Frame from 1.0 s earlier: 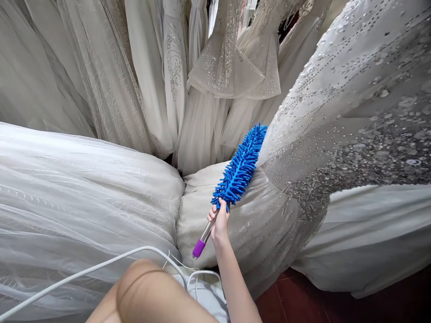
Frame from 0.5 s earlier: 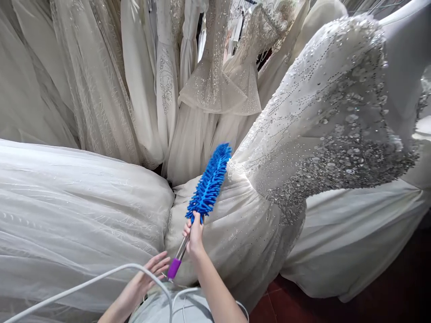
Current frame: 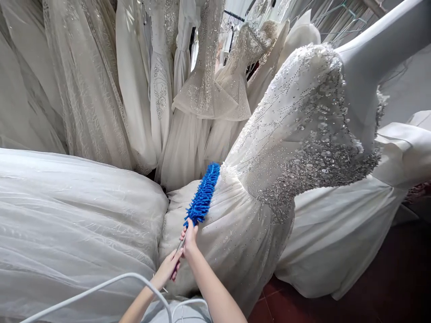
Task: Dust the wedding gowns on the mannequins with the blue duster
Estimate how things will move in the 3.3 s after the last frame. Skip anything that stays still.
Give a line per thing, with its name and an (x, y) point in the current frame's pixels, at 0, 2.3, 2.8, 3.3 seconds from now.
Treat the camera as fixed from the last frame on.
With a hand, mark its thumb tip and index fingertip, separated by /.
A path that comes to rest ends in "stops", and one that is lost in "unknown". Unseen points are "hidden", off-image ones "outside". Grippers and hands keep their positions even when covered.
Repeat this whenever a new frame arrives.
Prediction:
blue microfiber duster: (200, 203) (191, 249) (213, 235) (175, 235)
right hand: (189, 218)/(190, 222) (183, 274)/(184, 278) (197, 266)/(194, 274) unknown

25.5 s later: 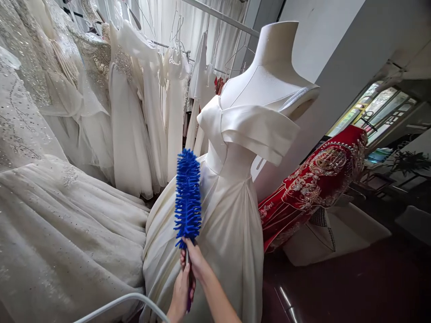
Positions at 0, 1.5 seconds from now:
blue microfiber duster: (188, 213) (203, 213)
left hand: (190, 264)/(196, 263) (201, 270)/(206, 286)
right hand: (184, 235)/(184, 242) (196, 242)/(197, 249)

